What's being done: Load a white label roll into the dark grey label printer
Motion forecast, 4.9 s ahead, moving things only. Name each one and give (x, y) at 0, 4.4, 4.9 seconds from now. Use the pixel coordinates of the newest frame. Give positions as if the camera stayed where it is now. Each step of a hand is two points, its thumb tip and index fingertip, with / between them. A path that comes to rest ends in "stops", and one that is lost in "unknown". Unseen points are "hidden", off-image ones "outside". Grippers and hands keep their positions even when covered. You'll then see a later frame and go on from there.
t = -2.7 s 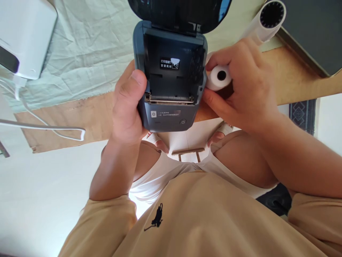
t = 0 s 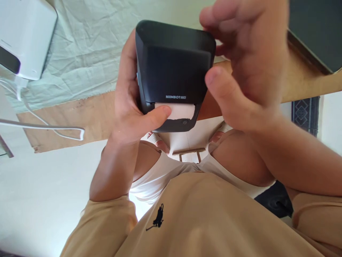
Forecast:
white paper roll with wide black core: (269, 19) (269, 19) (260, 40)

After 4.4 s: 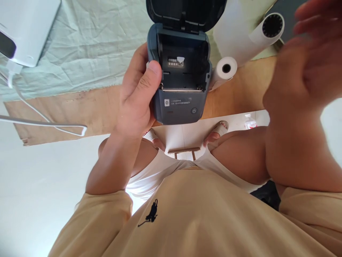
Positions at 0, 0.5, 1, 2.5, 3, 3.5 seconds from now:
dark grey label printer: hidden hidden hidden (183, 75) (184, 80) (186, 83)
white paper roll with wide black core: (267, 32) (256, 49) (258, 46) (251, 48) (255, 42) (260, 35)

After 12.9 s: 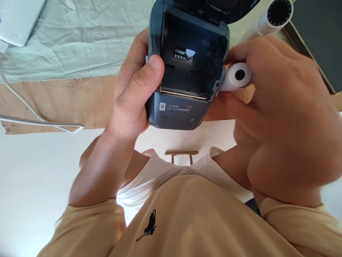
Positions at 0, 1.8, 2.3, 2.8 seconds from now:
dark grey label printer: (186, 68) (184, 59) (187, 67) (188, 65)
white label roll with small core: (237, 76) (184, 72) (188, 79) (186, 100)
left hand: (149, 77)/(181, 38) (181, 47)/outside unknown
right hand: (228, 97)/(214, 67) (183, 86)/(172, 68) unknown

